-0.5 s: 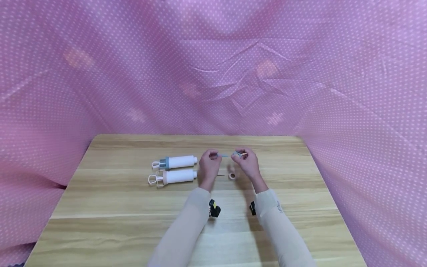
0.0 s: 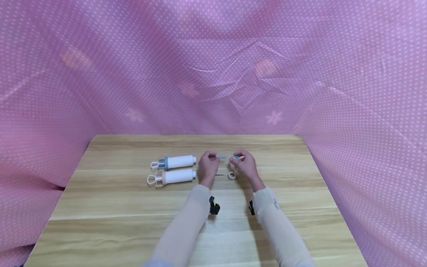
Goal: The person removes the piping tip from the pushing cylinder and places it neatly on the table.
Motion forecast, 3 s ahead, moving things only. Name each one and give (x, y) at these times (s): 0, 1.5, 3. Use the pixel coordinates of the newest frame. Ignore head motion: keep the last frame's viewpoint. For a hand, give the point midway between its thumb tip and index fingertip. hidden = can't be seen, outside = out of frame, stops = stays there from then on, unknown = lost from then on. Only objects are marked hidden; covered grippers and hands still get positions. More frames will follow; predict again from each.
left hand: (215, 156) (212, 158) (212, 146)

